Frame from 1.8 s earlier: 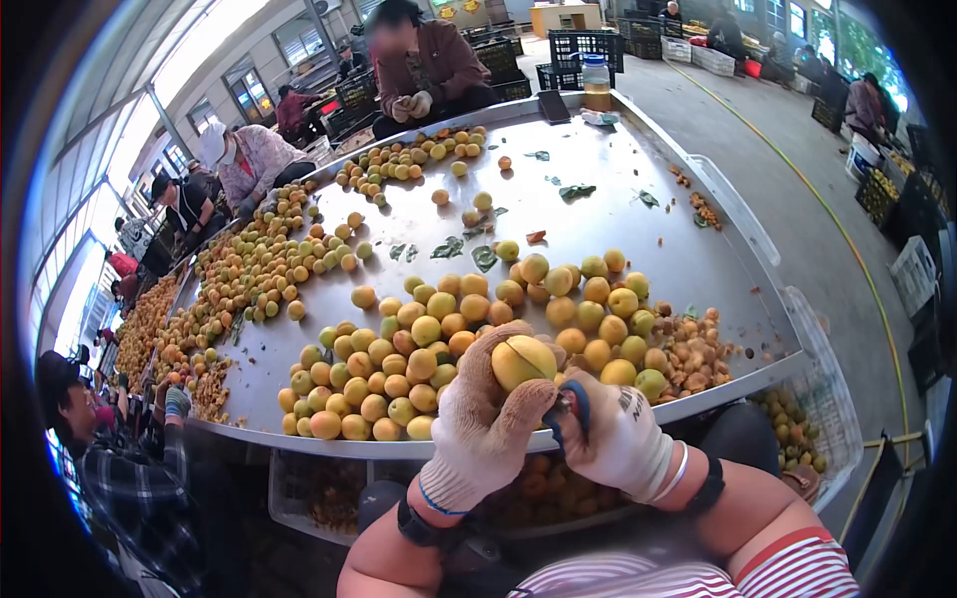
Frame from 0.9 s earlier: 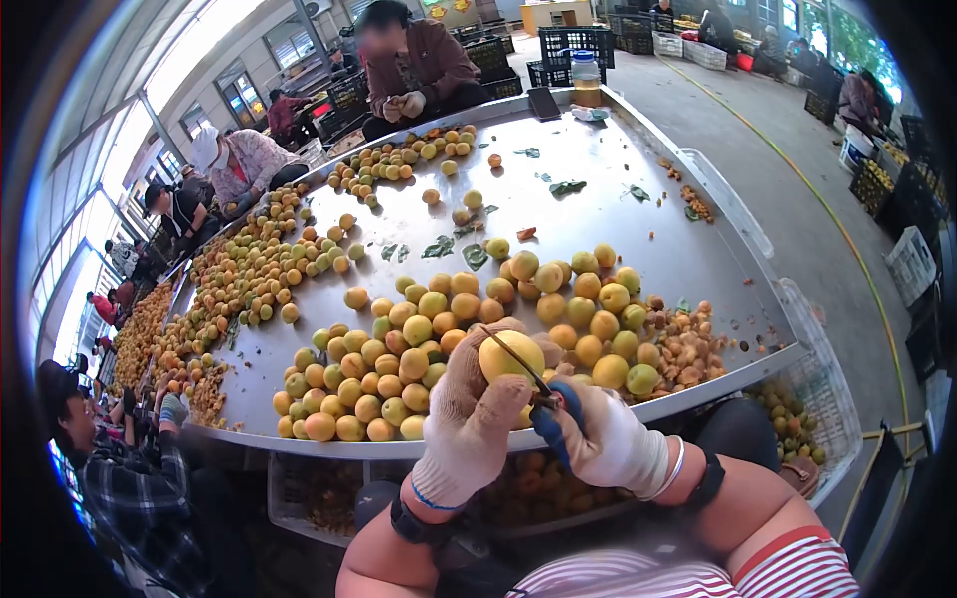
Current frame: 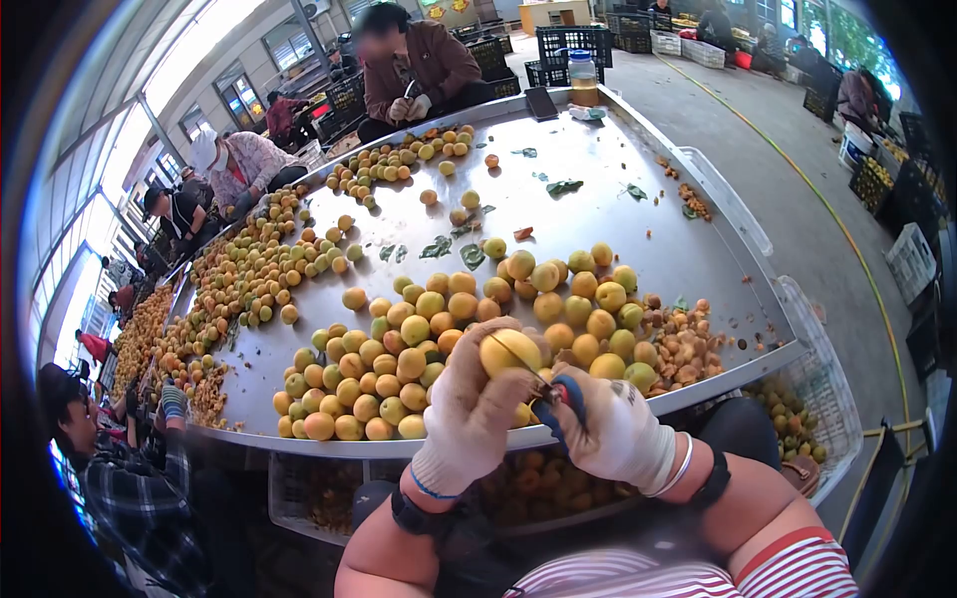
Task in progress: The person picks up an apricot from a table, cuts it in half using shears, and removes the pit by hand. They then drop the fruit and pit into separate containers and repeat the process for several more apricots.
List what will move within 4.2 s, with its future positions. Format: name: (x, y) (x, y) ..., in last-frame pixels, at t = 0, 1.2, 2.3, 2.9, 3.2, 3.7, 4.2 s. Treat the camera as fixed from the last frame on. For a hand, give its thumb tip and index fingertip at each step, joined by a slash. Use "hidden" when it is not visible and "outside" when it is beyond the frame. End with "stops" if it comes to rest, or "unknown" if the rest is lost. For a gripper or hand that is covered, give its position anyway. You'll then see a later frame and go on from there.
curved cutting tool with red handle: (547, 389) (604, 327) (594, 334) (585, 402) (582, 416) (735, 302) (734, 339)
yellow-green apricot: (510, 354) (560, 377) (545, 388) (511, 378) (505, 370) (583, 432) (594, 444)
left hand: (521, 370)/(517, 328) (569, 388)/(555, 346) (530, 348)/(552, 365) (482, 359)/(528, 339) (494, 388)/(513, 338) (599, 448)/(605, 397) (612, 466)/(610, 411)
right hand: (547, 403)/(553, 393) (575, 348)/(569, 337) (555, 357)/(555, 354) (543, 435)/(547, 430) (543, 442)/(550, 432) (695, 294)/(674, 358) (685, 324)/(647, 388)

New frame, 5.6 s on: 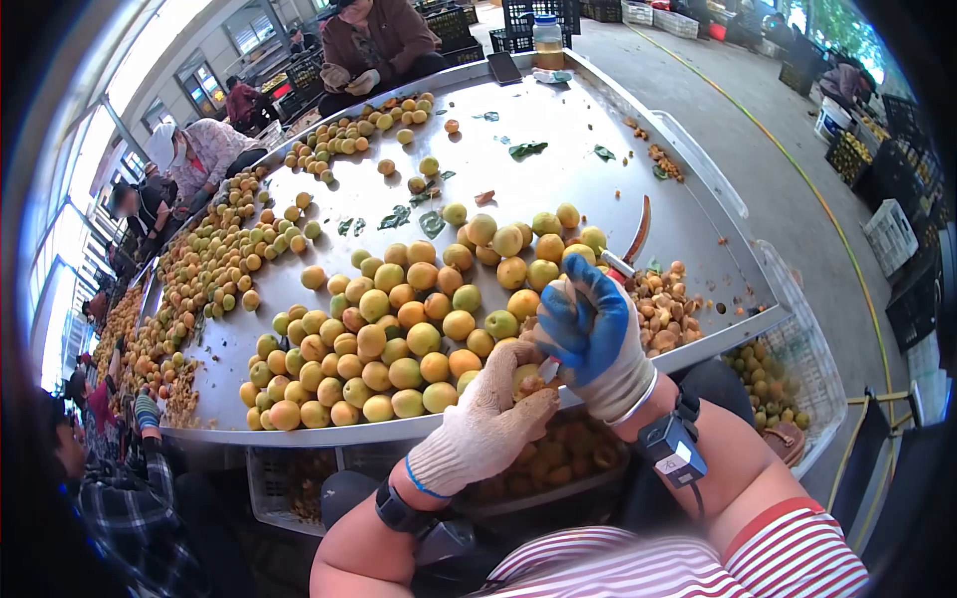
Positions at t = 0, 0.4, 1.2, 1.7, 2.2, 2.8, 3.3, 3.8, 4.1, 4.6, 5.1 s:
curved cutting tool with red handle: (619, 266) (618, 279) (578, 316) (615, 262) (613, 260) (558, 315) (575, 306) (544, 394) (567, 327) (533, 320) (534, 350)
yellow-green apricot: (531, 383) (537, 375) hidden hidden hidden (523, 355) (533, 344) (525, 457) hidden hidden hidden
orange apricot: hidden hidden hidden hidden hidden hidden hidden hidden hidden (461, 331) (480, 362)
left hand: (554, 395)/(544, 361) (549, 392)/(539, 359) (556, 386)/(537, 339) (556, 371)/(547, 328) (552, 366)/(523, 322) (510, 330)/(504, 288) (460, 312)/(481, 301) (448, 346)/(440, 333) (450, 370)/(456, 346) (463, 361)/(465, 297) (496, 387)/(502, 329)
right hand: (579, 253)/(591, 307) (565, 268)/(561, 314) (525, 299)/(520, 319) (545, 276)/(536, 271) (569, 246)/(550, 266) (525, 310)/(519, 330) (537, 319)/(535, 327) (528, 427)/(534, 403) (537, 357)/(536, 324) (530, 343)/(530, 328) (538, 368)/(531, 375)

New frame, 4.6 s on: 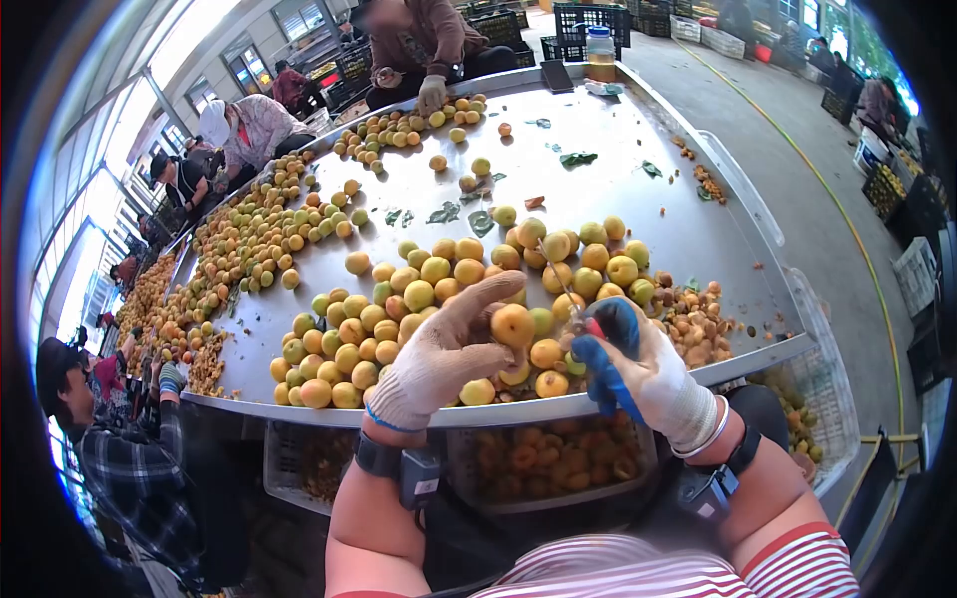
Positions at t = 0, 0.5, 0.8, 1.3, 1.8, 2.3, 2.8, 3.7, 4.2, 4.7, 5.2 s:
curved cutting tool with red handle: (582, 321) (582, 349) (579, 352) (575, 356) (568, 339) (565, 372) (549, 372) (526, 371) (559, 321) (571, 360) (567, 415)
orange apricot: (511, 326) (532, 355) (532, 358) (534, 359) (533, 353) (516, 339) (506, 325) (463, 305) (514, 353) (556, 368) (503, 349)
left hand: (511, 354)/(518, 294) (547, 379)/(554, 327) (554, 379)/(544, 328) (566, 387)/(542, 325) (559, 383)/(543, 330) (543, 381)/(519, 296) (481, 327)/(522, 291) (464, 318)/(484, 281) (502, 361)/(503, 310) (529, 350)/(544, 343) (464, 325)/(522, 310)
right hand: (577, 343)/(577, 329) (584, 366)/(576, 373) (583, 367)/(575, 373) (578, 369)/(569, 362) (590, 325)/(584, 396) (576, 387)/(566, 368) (545, 386)/(552, 347) (530, 384)/(537, 362) (544, 349)/(543, 324) (539, 380)/(556, 342) (546, 446)/(544, 406)

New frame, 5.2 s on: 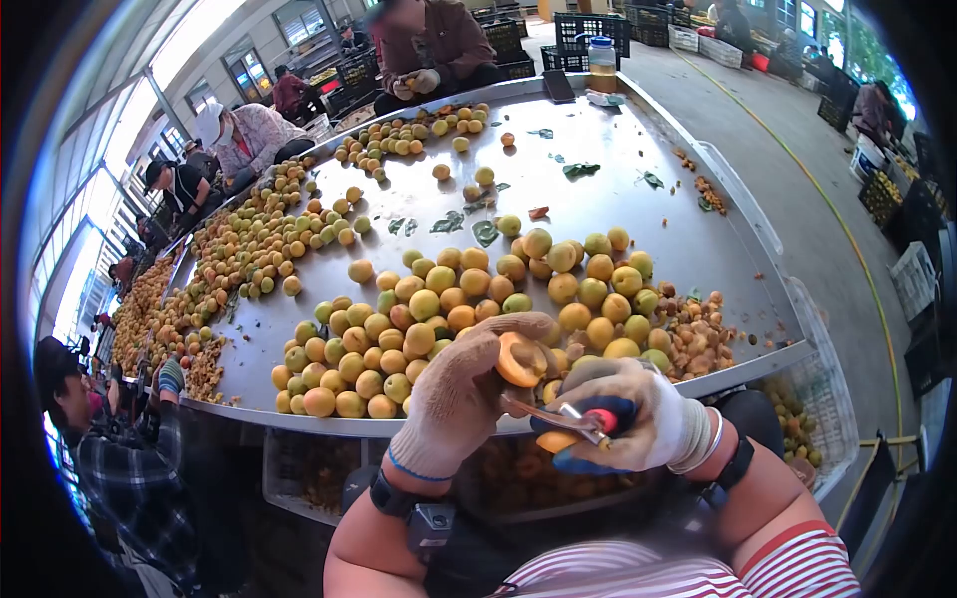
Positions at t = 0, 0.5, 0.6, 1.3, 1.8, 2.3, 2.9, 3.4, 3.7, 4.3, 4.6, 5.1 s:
curved cutting tool with red handle: (583, 423) (796, 338) (795, 348) (688, 309) (724, 304) (681, 288) (660, 292) (639, 305) (627, 312) (607, 327) (601, 330) (593, 350)
orange apricot: (520, 359) (604, 422) (605, 427) hidden hidden hidden hidden hidden hidden hidden hidden hidden
yellow-orange apricot: hidden hidden hidden hidden hidden hidden hidden hidden (476, 302) (539, 347) (545, 346) (547, 354)
left hand: (482, 336)/(538, 321) (603, 434)/(622, 380) (603, 439)/(623, 385) (570, 428)/(575, 378) (518, 378)/(503, 352) (533, 403)/(526, 379) (492, 318)/(459, 310) (484, 313)/(450, 308) (477, 303)/(462, 293) (577, 384)/(555, 314) (569, 380)/(559, 314) (558, 378)/(560, 321)
right hand: (563, 454)/(560, 414) (743, 316)/(712, 392) (733, 328)/(696, 384) (633, 306)/(618, 313) (668, 282)/(639, 323) (640, 276)/(628, 316) (626, 285)/(614, 316) (610, 314)/(604, 326) (605, 328)/(604, 326) (595, 354)/(595, 321) (602, 349)/(592, 339) (591, 364)/(581, 375)

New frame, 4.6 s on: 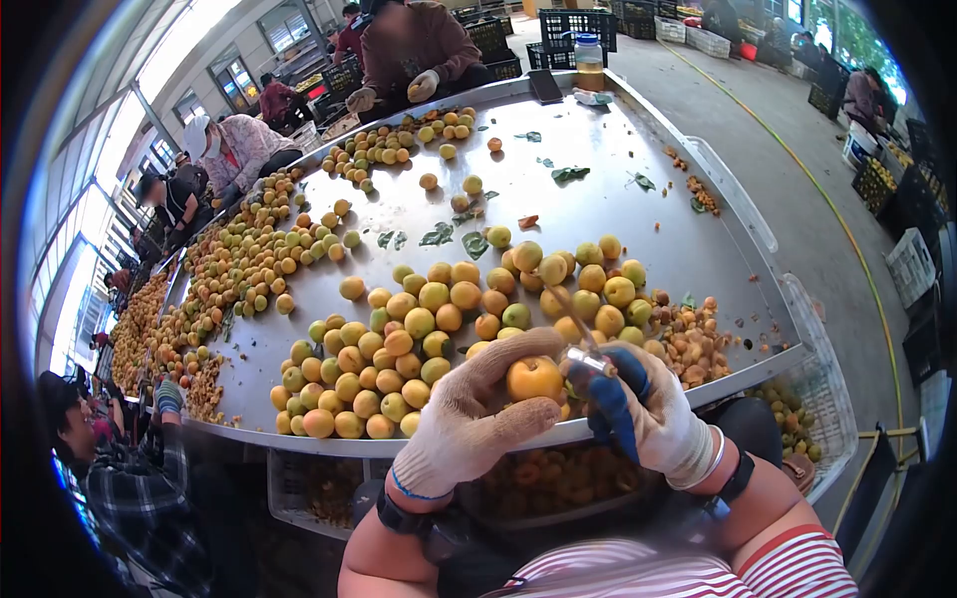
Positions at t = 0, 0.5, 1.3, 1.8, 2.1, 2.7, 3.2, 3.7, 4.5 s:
curved cutting tool with red handle: (591, 360) (583, 380) (577, 375) (573, 405) (554, 399) (545, 393) (545, 403) (585, 353) (613, 327)
yellow-orange apricot: (534, 380) (537, 387) (538, 383) (529, 372) (519, 361) (517, 359) (483, 343) (560, 386) (533, 362)
left hand: (558, 415)/(548, 344) (548, 412)/(550, 352) (550, 407)/(548, 356) (547, 404)/(531, 328) (497, 373)/(532, 330) (526, 381)/(528, 334) (491, 359)/(489, 315) (577, 423)/(558, 344) (506, 356)/(544, 329)
right hand: (592, 380)/(582, 368) (581, 396)/(571, 405) (599, 356)/(596, 424) (581, 411)/(573, 407) (558, 420)/(560, 387) (552, 414)/(558, 386) (555, 410)/(551, 396) (581, 368)/(560, 366) (621, 339)/(581, 367)

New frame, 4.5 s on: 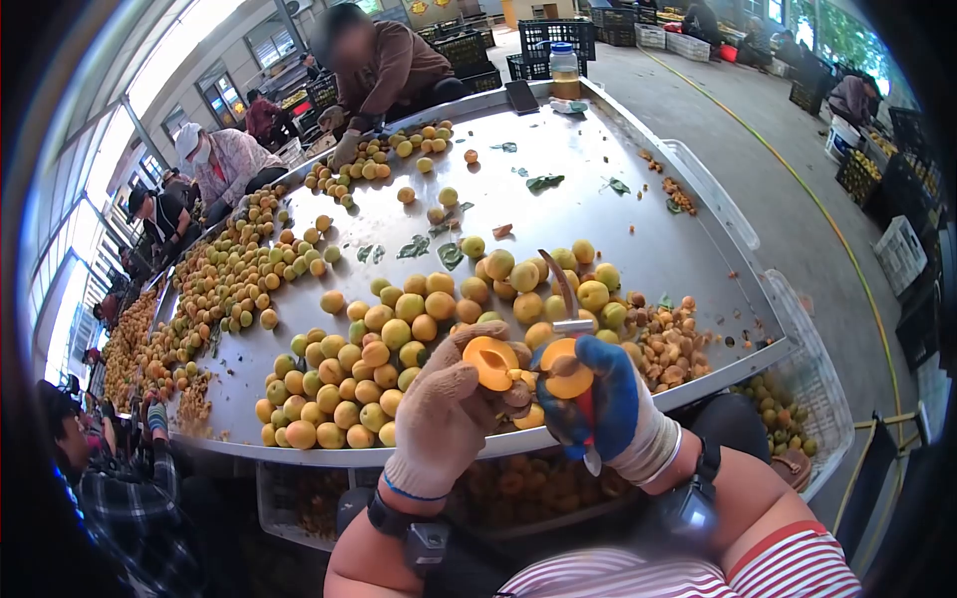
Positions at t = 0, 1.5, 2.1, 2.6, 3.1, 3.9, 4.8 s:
curved cutting tool with red handle: (573, 326) (596, 329) (592, 336) (591, 349) (582, 411) (566, 358) (584, 348)
yellow-orange apricot: (492, 363) (491, 382) (466, 370) (479, 399) hidden hidden hidden
heap of whole apricots: (481, 311) (481, 311) (481, 311) (481, 311) (481, 311) (472, 329) (501, 323)
left hand: (462, 358)/(503, 331) (498, 390)/(510, 350) (492, 361)/(496, 355) (461, 350)/(506, 365) (519, 466)/(524, 451) (395, 284)/(383, 277) (453, 316)/(442, 301)
right hand: (581, 338)/(542, 368) (605, 350)/(565, 356) (602, 357)/(558, 362) (598, 368)/(563, 370) (566, 441)/(555, 429) (548, 377)/(542, 375) (560, 365)/(557, 367)

